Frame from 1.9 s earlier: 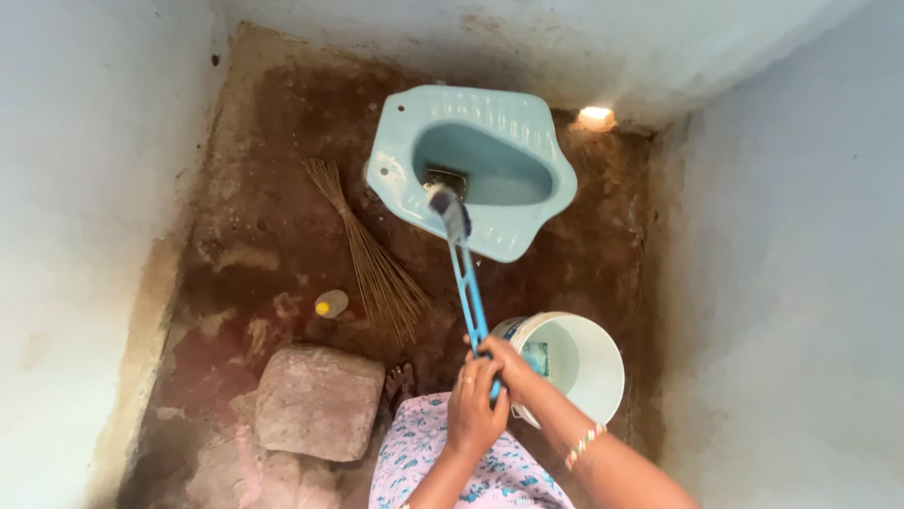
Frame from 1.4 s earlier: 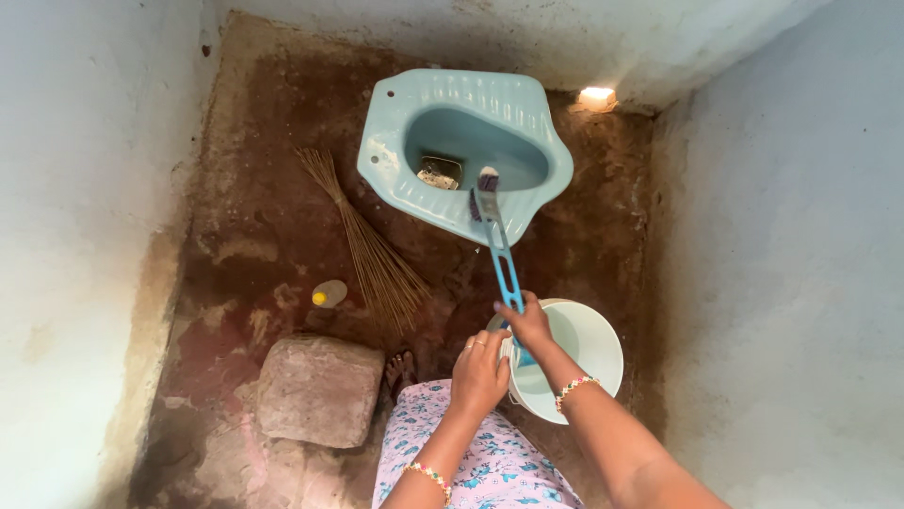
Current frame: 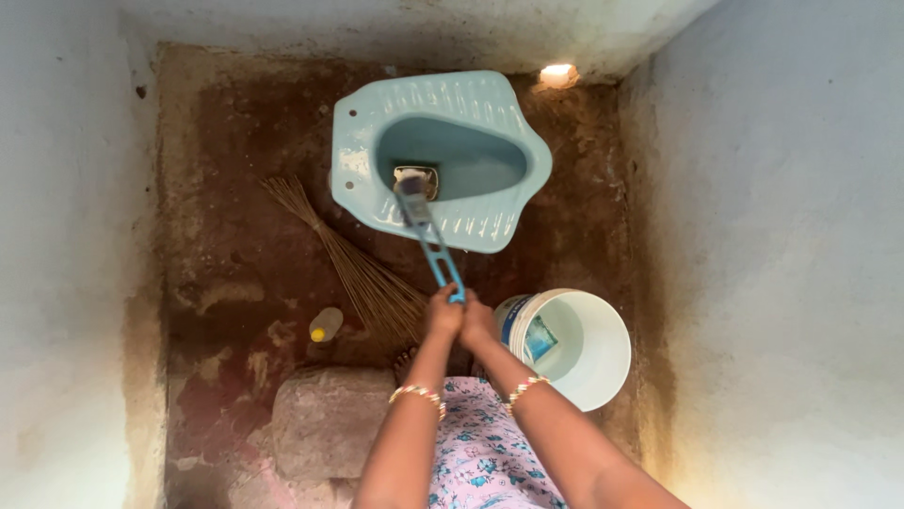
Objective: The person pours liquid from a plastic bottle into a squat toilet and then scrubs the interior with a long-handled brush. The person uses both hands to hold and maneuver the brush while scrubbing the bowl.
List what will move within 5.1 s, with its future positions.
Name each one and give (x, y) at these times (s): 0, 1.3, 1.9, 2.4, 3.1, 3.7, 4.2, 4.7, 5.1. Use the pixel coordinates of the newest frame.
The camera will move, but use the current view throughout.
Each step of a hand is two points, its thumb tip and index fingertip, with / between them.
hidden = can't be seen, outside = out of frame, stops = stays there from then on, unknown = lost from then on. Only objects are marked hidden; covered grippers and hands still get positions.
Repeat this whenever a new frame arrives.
blue long-handled toilet brush: (434, 243) (428, 256) (416, 257) (473, 268) (470, 255) (472, 253) (473, 258) (462, 254) (439, 238)
left hand: (458, 299)/(454, 285) (454, 327)/(450, 308) (448, 328)/(446, 310) (488, 335)/(489, 318) (492, 317)/(490, 302) (496, 310)/(494, 297) (498, 313)/(494, 299) (469, 318)/(469, 304) (438, 300)/(443, 285)
right hand: (464, 299)/(463, 299) (459, 325)/(465, 333) (453, 337)/(458, 321) (486, 342)/(495, 328) (495, 323)/(498, 310) (496, 321)/(501, 309) (500, 316)/(504, 309) (469, 322)/(471, 320) (434, 312)/(446, 293)

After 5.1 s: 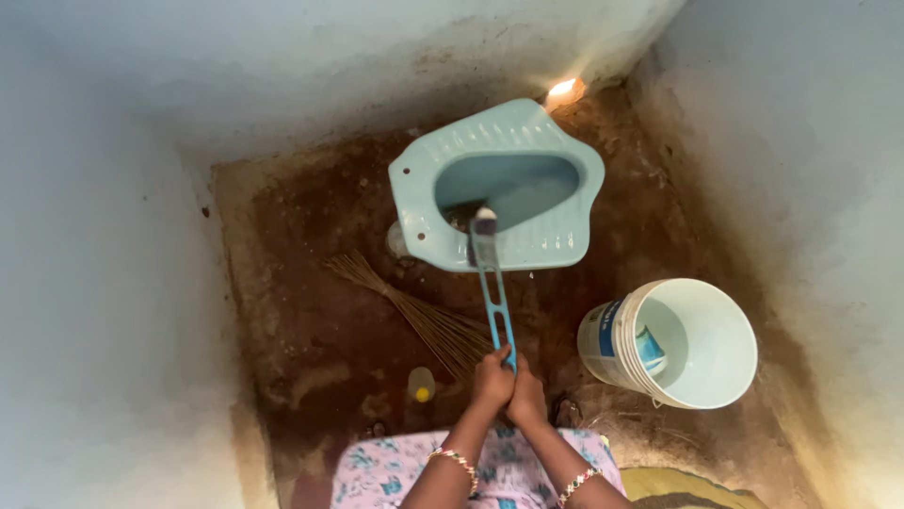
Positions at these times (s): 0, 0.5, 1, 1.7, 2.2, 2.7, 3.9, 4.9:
blue long-handled toilet brush: (494, 291) (454, 268) (451, 229) (439, 227) (432, 241) (434, 202) (490, 183) (490, 166)
left hand: (508, 359)/(509, 341) (488, 345)/(485, 323) (479, 309)/(479, 286) (459, 299)/(462, 277) (452, 317)/(455, 295) (454, 267)/(455, 248) (490, 240)/(498, 222) (494, 217)/(502, 199)
right hand: (507, 373)/(515, 349) (491, 349)/(496, 322) (485, 317)/(492, 288) (466, 311)/(472, 285) (462, 330)/(467, 303) (460, 275)/(465, 253) (487, 260)/(504, 237) (486, 248)/(508, 221)

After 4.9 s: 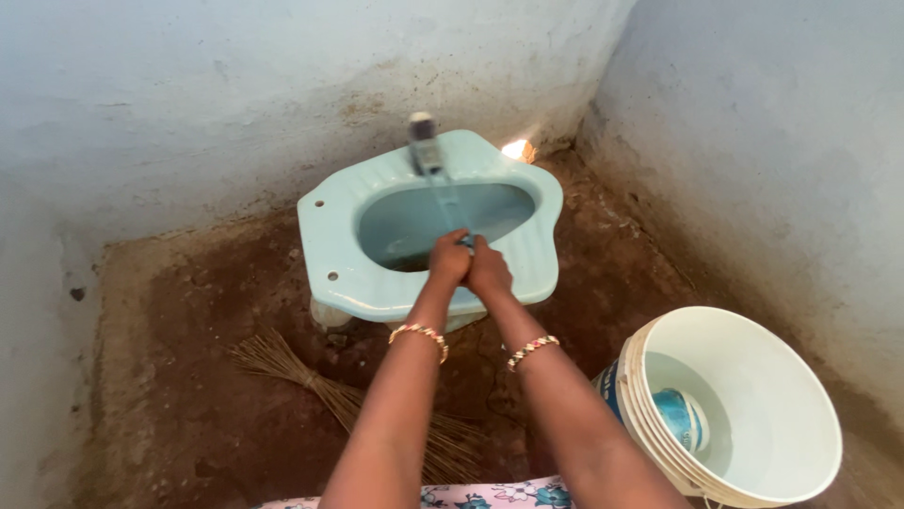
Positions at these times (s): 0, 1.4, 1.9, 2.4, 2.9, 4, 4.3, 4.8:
blue long-handled toilet brush: (444, 191) (479, 197) (535, 210) (569, 241) (553, 255) (440, 280) (382, 259) (381, 259)
left hand: (461, 249)/(466, 230) (493, 260)/(499, 241) (549, 277)/(548, 261) (572, 317)/(576, 299) (567, 330)/(568, 313) (482, 364)/(473, 342) (430, 328)/(422, 303) (432, 335)/(414, 300)
right hand: (456, 277)/(475, 244) (489, 284)/(508, 258) (553, 283)/(556, 275) (579, 324)/(576, 316) (571, 340)/(572, 328) (486, 381)/(484, 353) (429, 353)/(435, 321) (437, 353)/(438, 330)

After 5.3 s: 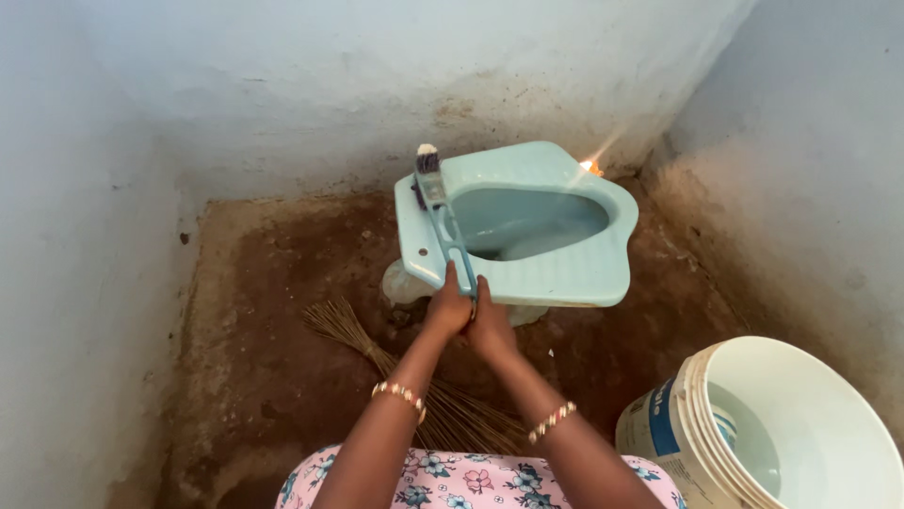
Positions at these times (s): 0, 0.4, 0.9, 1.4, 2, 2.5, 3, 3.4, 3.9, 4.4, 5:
blue long-handled toilet brush: (446, 229) (468, 216) (448, 212) (493, 211) (544, 217) (497, 204) (505, 198) (590, 217) (486, 216) (485, 230) (482, 255)
left hand: (466, 298)/(447, 261) (489, 272)/(469, 240) (476, 274)/(460, 247) (505, 269)/(503, 261) (549, 271)/(544, 270) (520, 254)/(512, 254) (522, 249)/(517, 245) (592, 280)/(581, 273) (511, 282)/(502, 277) (510, 294)/(500, 289) (497, 314)/(492, 310)
right hand: (459, 324)/(481, 278) (472, 304)/(497, 258) (475, 294)/(486, 255) (499, 296)/(515, 257) (537, 298)/(559, 265) (507, 284)/(527, 248) (511, 284)/(533, 243) (580, 288)/(599, 270) (507, 309)/(517, 271) (507, 322)/(515, 282) (494, 329)/(506, 305)

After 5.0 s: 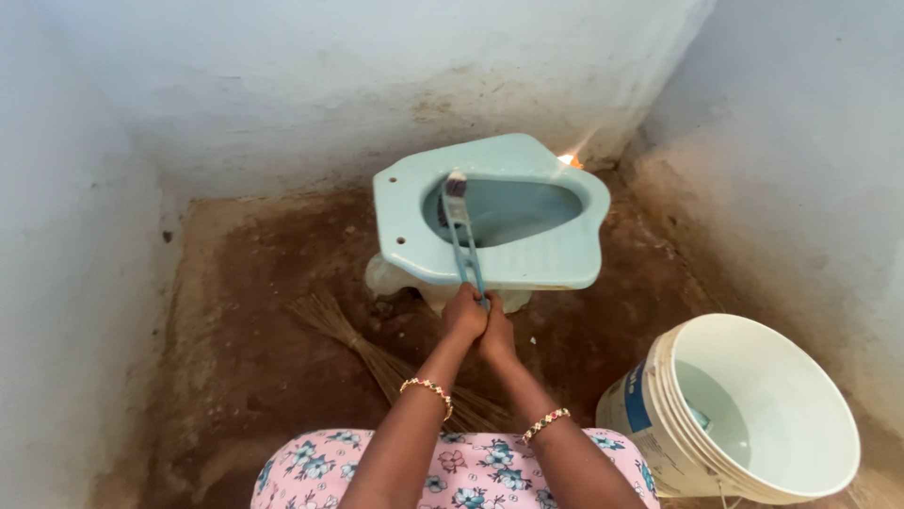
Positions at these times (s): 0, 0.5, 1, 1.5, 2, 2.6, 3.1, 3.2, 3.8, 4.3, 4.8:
blue long-handled toilet brush: (465, 243) (434, 240) (425, 258) (425, 229) (426, 226) (424, 249) (448, 261) (437, 247) (513, 286) (492, 286) (498, 281)
left hand: (480, 301)/(475, 297) (462, 309)/(457, 299) (462, 334)/(458, 323) (461, 295)/(454, 284) (458, 289)/(452, 283) (465, 327)/(460, 319) (489, 340)/(484, 333) (471, 316)/(469, 309) (546, 369)/(543, 356) (533, 373)/(531, 360) (529, 366)/(522, 346)
right hand: (478, 315)/(488, 292) (465, 326)/(470, 296) (466, 347)/(470, 319) (461, 309)/(465, 279) (455, 311)/(462, 276) (467, 341)/(471, 313) (490, 363)/(496, 325) (480, 339)/(483, 302) (545, 387)/(554, 350) (538, 398)/(543, 351) (534, 390)/(540, 348)

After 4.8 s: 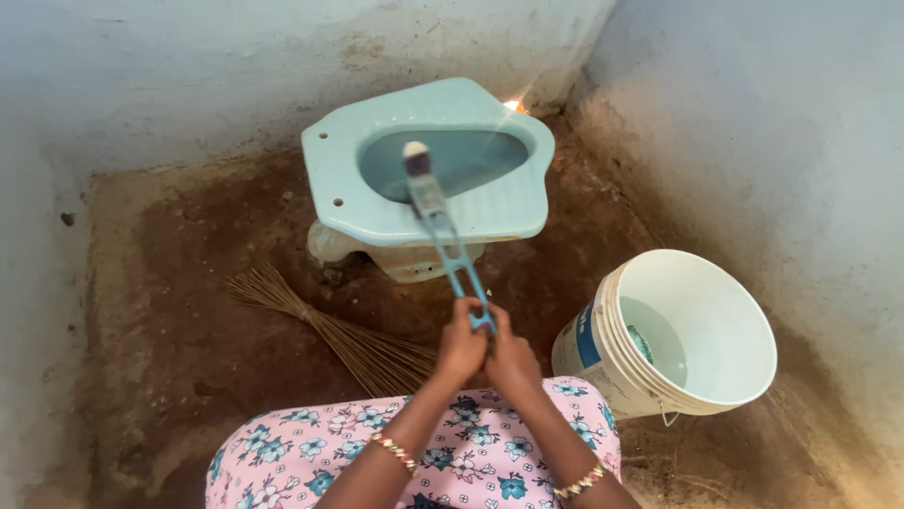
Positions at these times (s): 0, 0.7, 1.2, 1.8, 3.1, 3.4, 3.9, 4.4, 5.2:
blue long-handled toilet brush: (446, 242) (503, 242) (545, 235) (535, 214) (404, 151) (429, 152) (383, 155) (411, 159) (359, 185)
left hand: (484, 324)/(476, 305) (529, 326)/(521, 297) (562, 316)/(556, 287) (535, 284)/(536, 260) (431, 211)/(426, 192) (459, 214)/(454, 194) (418, 221)/(413, 198) (444, 220)/(435, 198) (412, 253)/(401, 230)
right hand: (490, 346)/(493, 305) (529, 352)/(540, 308) (556, 336)/(572, 296) (531, 298)/(546, 270) (421, 244)/(439, 200) (449, 244)/(465, 202) (410, 249)/(424, 205) (433, 249)/(446, 204) (416, 267)/(412, 233)

